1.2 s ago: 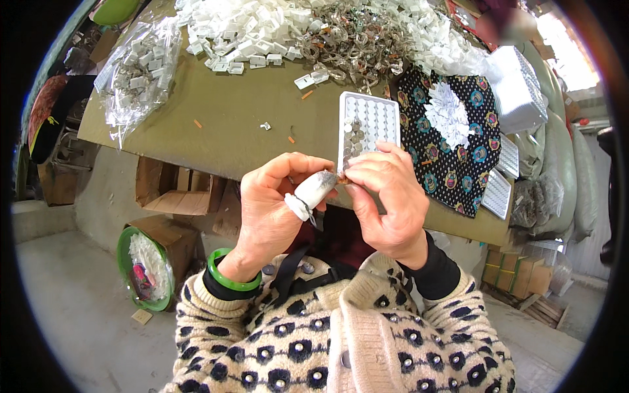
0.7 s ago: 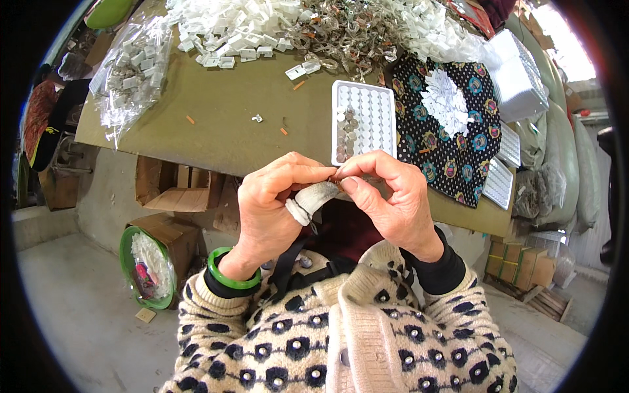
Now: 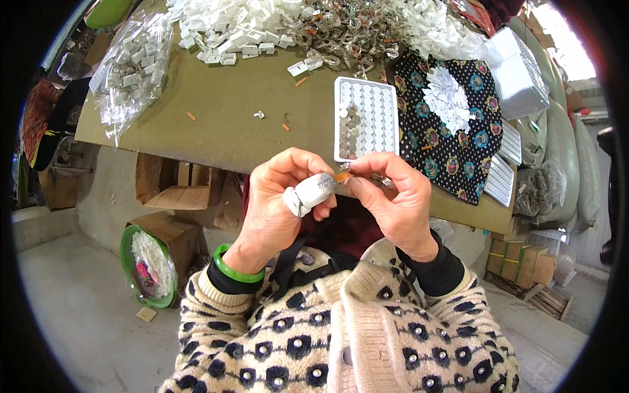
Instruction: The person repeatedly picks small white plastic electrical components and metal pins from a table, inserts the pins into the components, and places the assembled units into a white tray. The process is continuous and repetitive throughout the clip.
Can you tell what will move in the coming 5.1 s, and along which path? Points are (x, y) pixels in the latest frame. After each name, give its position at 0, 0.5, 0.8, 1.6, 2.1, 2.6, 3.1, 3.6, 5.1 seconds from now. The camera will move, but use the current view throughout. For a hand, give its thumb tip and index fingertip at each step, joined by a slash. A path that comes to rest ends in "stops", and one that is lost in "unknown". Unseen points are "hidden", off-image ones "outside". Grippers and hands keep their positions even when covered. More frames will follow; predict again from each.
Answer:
small coiled wire with metal contact piece: (344, 173) (354, 196) (342, 186) (360, 173) (363, 173) (348, 177) (356, 164) (363, 165) (341, 164)
white hinged plastic battery case: (305, 65) (305, 65) (305, 65) (300, 68) (353, 164) (339, 161) (332, 147) (343, 147) (322, 140)
left hand: (325, 180)/(325, 175) (338, 197)/(340, 204) (316, 181)/(326, 194) (288, 78)/(294, 69) (334, 166)/(338, 151) (327, 176)/(325, 150) (326, 167)/(332, 142) (331, 175)/(333, 147) (322, 159)/(312, 140)
right hand: (351, 181)/(351, 169) (361, 192)/(365, 189) (357, 195)/(358, 186) (369, 182)/(363, 175) (367, 178)/(374, 174) (356, 182)/(359, 176) (366, 169)/(368, 161) (370, 166)/(374, 160) (346, 175)/(354, 171)

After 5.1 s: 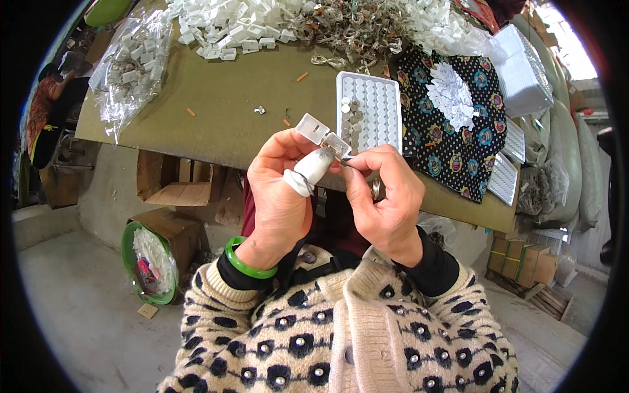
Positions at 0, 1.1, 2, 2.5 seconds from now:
small coiled wire with metal contact piece: (343, 160) (334, 188) (331, 196) (329, 161)
white hinged plastic battery case: (323, 136) (308, 142) (315, 164) (326, 146)
left hand: (323, 155)/(314, 136) (302, 158)/(312, 141) (319, 171)/(317, 167) (324, 168)/(326, 142)
right hand: (348, 172)/(356, 167) (359, 155)/(360, 150) (370, 107)/(370, 103) (374, 126)/(369, 117)

